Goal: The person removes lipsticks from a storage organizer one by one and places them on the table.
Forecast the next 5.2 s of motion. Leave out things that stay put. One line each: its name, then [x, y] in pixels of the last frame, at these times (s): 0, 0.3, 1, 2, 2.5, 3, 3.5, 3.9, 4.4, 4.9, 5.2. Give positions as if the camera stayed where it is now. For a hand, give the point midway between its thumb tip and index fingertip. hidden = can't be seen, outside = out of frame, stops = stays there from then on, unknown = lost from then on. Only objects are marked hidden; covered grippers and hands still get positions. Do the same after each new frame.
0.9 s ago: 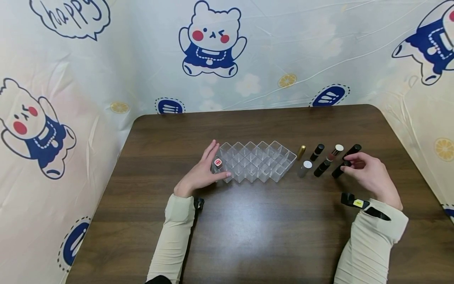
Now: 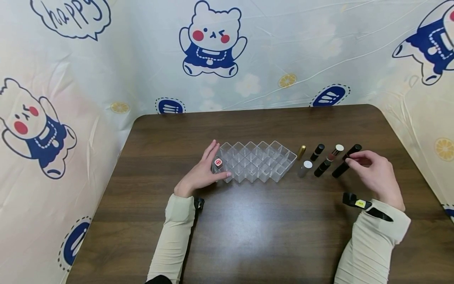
right hand: [344, 159] [347, 155] [321, 148] [265, 156] [237, 162] [219, 162] [212, 162] stops

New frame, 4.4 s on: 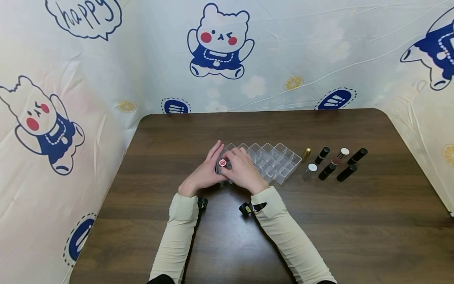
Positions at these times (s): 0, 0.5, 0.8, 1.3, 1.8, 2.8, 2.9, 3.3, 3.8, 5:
brown lipstick with red end label: [223, 166] [222, 166] [222, 166] [222, 166] [222, 165] [223, 166] [223, 166] [222, 164] [223, 162] [230, 158]
right hand: [216, 164] [216, 164] [216, 165] [216, 164] [215, 164] [215, 164] [215, 164] [215, 162] [217, 159] [223, 153]

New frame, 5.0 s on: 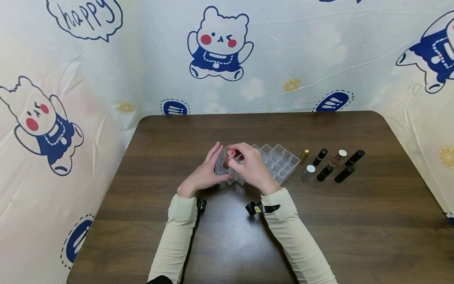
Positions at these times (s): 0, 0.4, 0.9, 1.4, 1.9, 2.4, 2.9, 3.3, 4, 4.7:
brown lipstick with red end label: [229, 159] [236, 158] [242, 157] [248, 156] [254, 155] [261, 156] [268, 157] [272, 157] [282, 156] [293, 155]
right hand: [223, 154] [230, 153] [236, 152] [242, 152] [248, 151] [255, 151] [262, 152] [268, 152] [277, 151] [289, 149]

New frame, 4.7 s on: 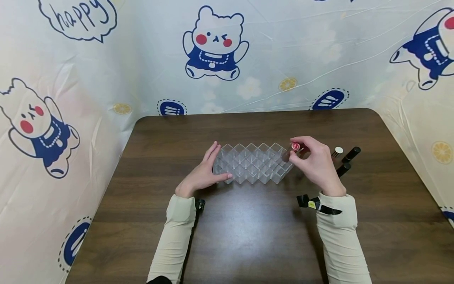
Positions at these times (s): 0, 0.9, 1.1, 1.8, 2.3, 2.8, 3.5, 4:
brown lipstick with red end label: [289, 153] [313, 149] [317, 149] [335, 149] [347, 148] [357, 150] [364, 155] [364, 159]
right hand: [286, 147] [312, 142] [317, 142] [335, 142] [347, 142] [358, 143] [363, 148] [363, 153]

